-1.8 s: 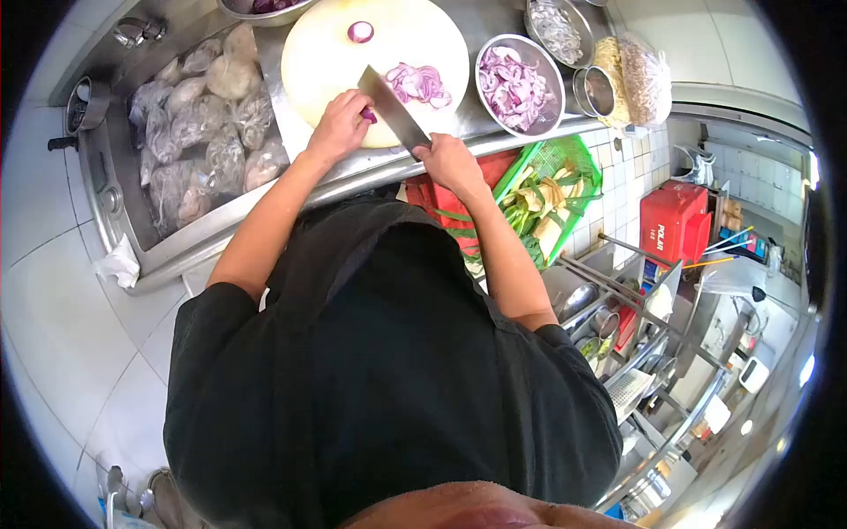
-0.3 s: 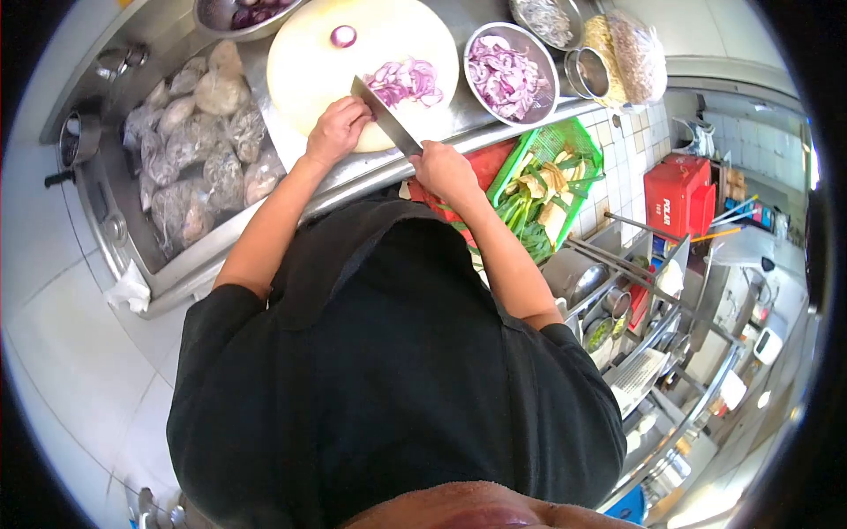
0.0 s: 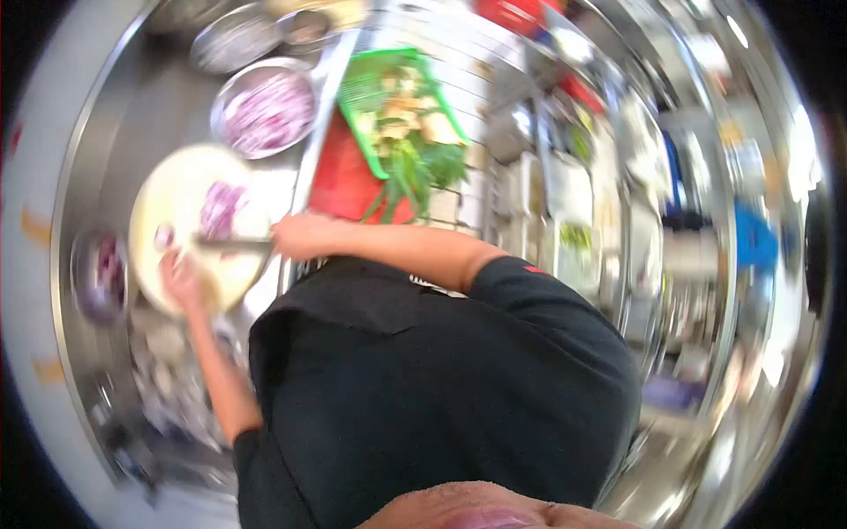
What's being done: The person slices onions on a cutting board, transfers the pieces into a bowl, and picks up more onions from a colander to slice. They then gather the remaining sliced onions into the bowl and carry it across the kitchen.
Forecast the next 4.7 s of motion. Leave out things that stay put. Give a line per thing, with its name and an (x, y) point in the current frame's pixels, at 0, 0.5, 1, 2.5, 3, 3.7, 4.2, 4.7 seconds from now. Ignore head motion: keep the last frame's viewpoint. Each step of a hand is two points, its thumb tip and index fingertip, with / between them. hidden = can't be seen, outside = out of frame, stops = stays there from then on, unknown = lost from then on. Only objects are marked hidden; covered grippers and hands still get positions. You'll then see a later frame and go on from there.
steel cleaver with wooden handle: (238, 245) (241, 227) (243, 250) (224, 262) (225, 264) (226, 249) (231, 249) (226, 257)
peeled red onion: (164, 237) (193, 250) (218, 267) (219, 272) (220, 273) (217, 270) (219, 271) (221, 265)
left hand: (186, 255)/(176, 247) (199, 255)/(187, 243) (221, 276)/(212, 270) (223, 280)/(217, 276) (224, 280)/(217, 276) (220, 276)/(210, 268) (224, 276)/(220, 272) (225, 269)/(219, 265)
right hand: (279, 254)/(289, 248) (286, 244)/(286, 237) (277, 264)/(287, 256) (257, 271)/(266, 260) (258, 272)/(268, 261) (260, 260)/(272, 249) (263, 261)/(274, 252) (260, 267)/(270, 258)

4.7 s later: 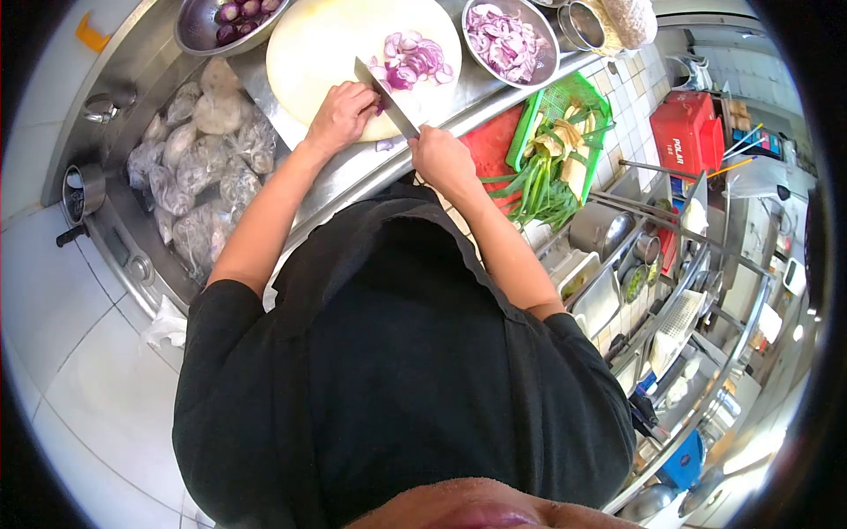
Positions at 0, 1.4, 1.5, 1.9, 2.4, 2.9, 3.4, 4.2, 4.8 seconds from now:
steel cleaver with wooden handle: (389, 103) (395, 90) (402, 122) (388, 126) (399, 93) (387, 102) (382, 106) (397, 90) (390, 103)
left hand: (375, 111)/(375, 103) (377, 96)/(377, 90) (400, 78)/(397, 66) (403, 75)/(396, 63) (363, 114)/(358, 96) (367, 119)/(368, 110) (365, 119)/(367, 110) (370, 114)/(361, 96) (370, 113)/(369, 106)
right hand: (411, 140)/(423, 142) (414, 131)/(429, 134) (409, 142)/(424, 144) (403, 149)/(417, 148) (419, 129)/(431, 130) (412, 141)/(423, 140) (409, 145)/(422, 145) (419, 125)/(433, 125) (413, 146)/(426, 146)

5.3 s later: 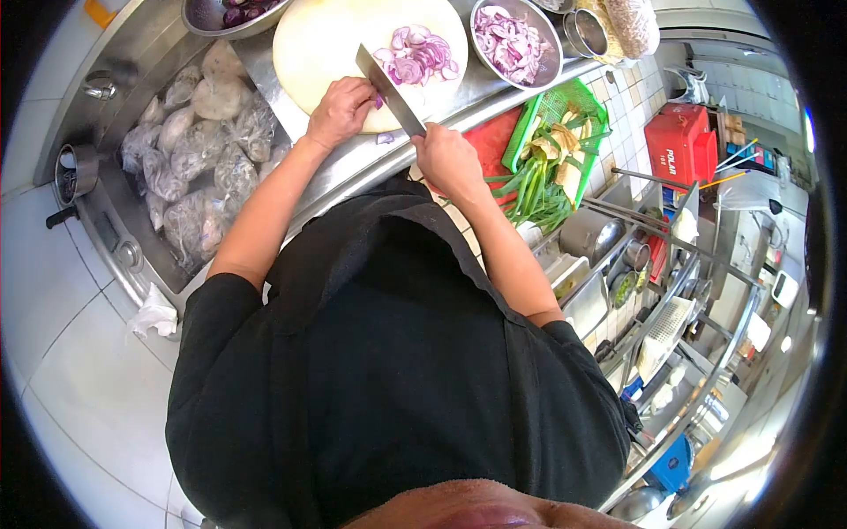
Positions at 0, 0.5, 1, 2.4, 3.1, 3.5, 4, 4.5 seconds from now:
steel cleaver with wooden handle: (393, 95) (394, 100) (416, 87) (448, 106) (550, 78) (526, 68) (462, 51) (471, 92)
pile of onion slices: (418, 56) (418, 56) (418, 56) (408, 50) (533, 36) (514, 39) stops
left hand: (371, 103)/(373, 95) (369, 102)/(370, 95) (367, 98)/(367, 93) (426, 63)/(406, 47) (546, 38)/(543, 23) (438, 41)/(423, 31) (443, 45)/(403, 24) (448, 45)/(436, 35)
right hand: (416, 140)/(426, 141) (418, 143)/(431, 145) (447, 125)/(461, 121) (460, 123)/(461, 126) (551, 107)/(548, 107) (537, 107)/(537, 112) (483, 77)/(484, 78) (481, 110)/(486, 113)

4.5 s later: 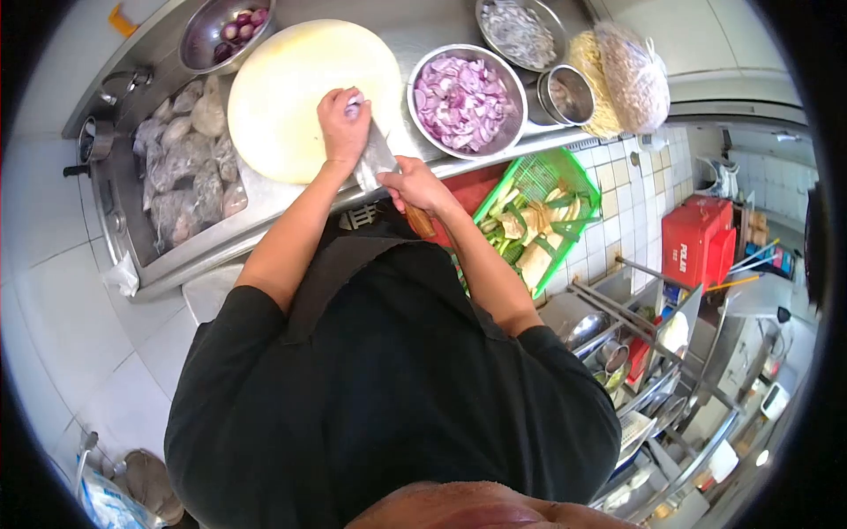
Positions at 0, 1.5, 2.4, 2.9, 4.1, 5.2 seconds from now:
steel cleaver with wooden handle: (373, 156) (504, 136) (517, 152) (520, 150) (371, 136) (371, 129)
left hand: (369, 104)/(359, 93) (310, 192)/(299, 190) (454, 110)/(458, 94) (484, 133)/(475, 91) (237, 47)/(236, 42) (248, 38)/(248, 20)
right hand: (378, 177)/(388, 180) (500, 179)/(504, 184) (506, 193)/(506, 197) (503, 193)/(504, 190) (374, 184)/(383, 179) (372, 175)/(381, 168)

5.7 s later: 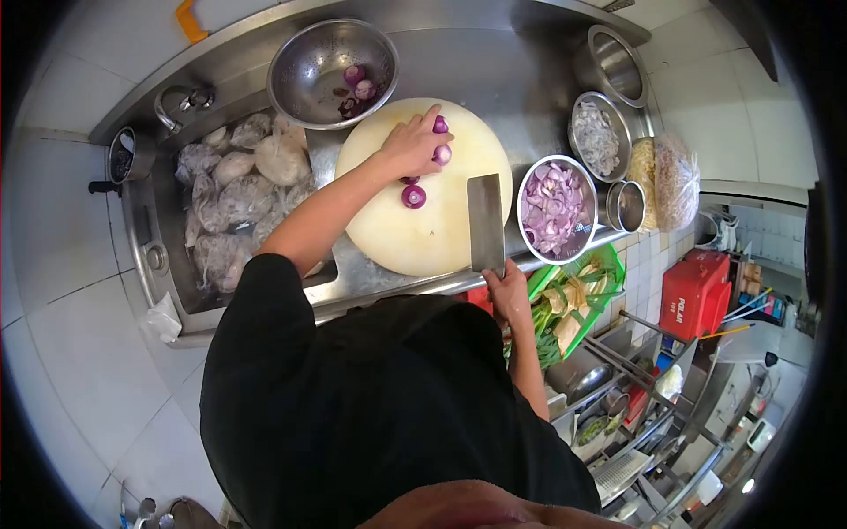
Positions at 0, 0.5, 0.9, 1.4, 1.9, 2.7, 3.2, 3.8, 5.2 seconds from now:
steel cleaver with wooden handle: (486, 225) (486, 225) (488, 223) (486, 224) (488, 225) (485, 254) (474, 270) (457, 251) (454, 256)
steel colander: (332, 74) (332, 74) (332, 74) (332, 74) (294, 113) (255, 236) stops
peeled red onion: (413, 196) (413, 196) (413, 196) (413, 196) (413, 196) (416, 196) (441, 238) (440, 238) (431, 239)
peeled red onion: (439, 126) (457, 143) stops
peeled red onion: hidden hidden hidden (409, 119) (429, 127) stops
left hand: (438, 156)/(450, 134) (370, 83)/(373, 71) (367, 70)/(371, 62) (410, 156)/(418, 123) (313, 164)/(306, 159) (422, 218)/(425, 198) (446, 256)/(442, 239) (446, 253)/(449, 241) (431, 252)/(432, 242)
right hand: (486, 273)/(490, 267) (487, 270)/(491, 262) (487, 271)/(497, 269) (485, 269)/(489, 266) (488, 266)/(494, 262) (488, 296)/(493, 292) (486, 314)/(494, 316) (469, 293)/(477, 291) (470, 298)/(478, 299)

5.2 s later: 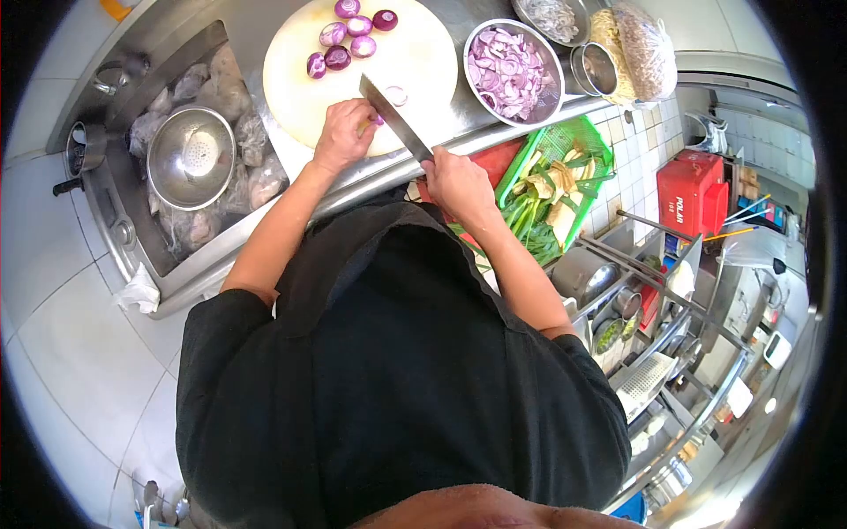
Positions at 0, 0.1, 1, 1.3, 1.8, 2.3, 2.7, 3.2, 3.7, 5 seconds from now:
steel cleaver with wooden handle: (397, 120) (396, 126) (399, 121) (396, 122) (399, 127) (396, 149) (412, 125) (408, 118) stops
left hand: (374, 126)/(372, 115) (375, 127)/(372, 117) (375, 120)/(375, 114) (375, 122)/(375, 115) (372, 119)/(374, 113) (413, 94)/(410, 85) (403, 79)/(399, 65) (376, 124)/(379, 113) (377, 123)/(379, 112) (382, 121)/(386, 114)

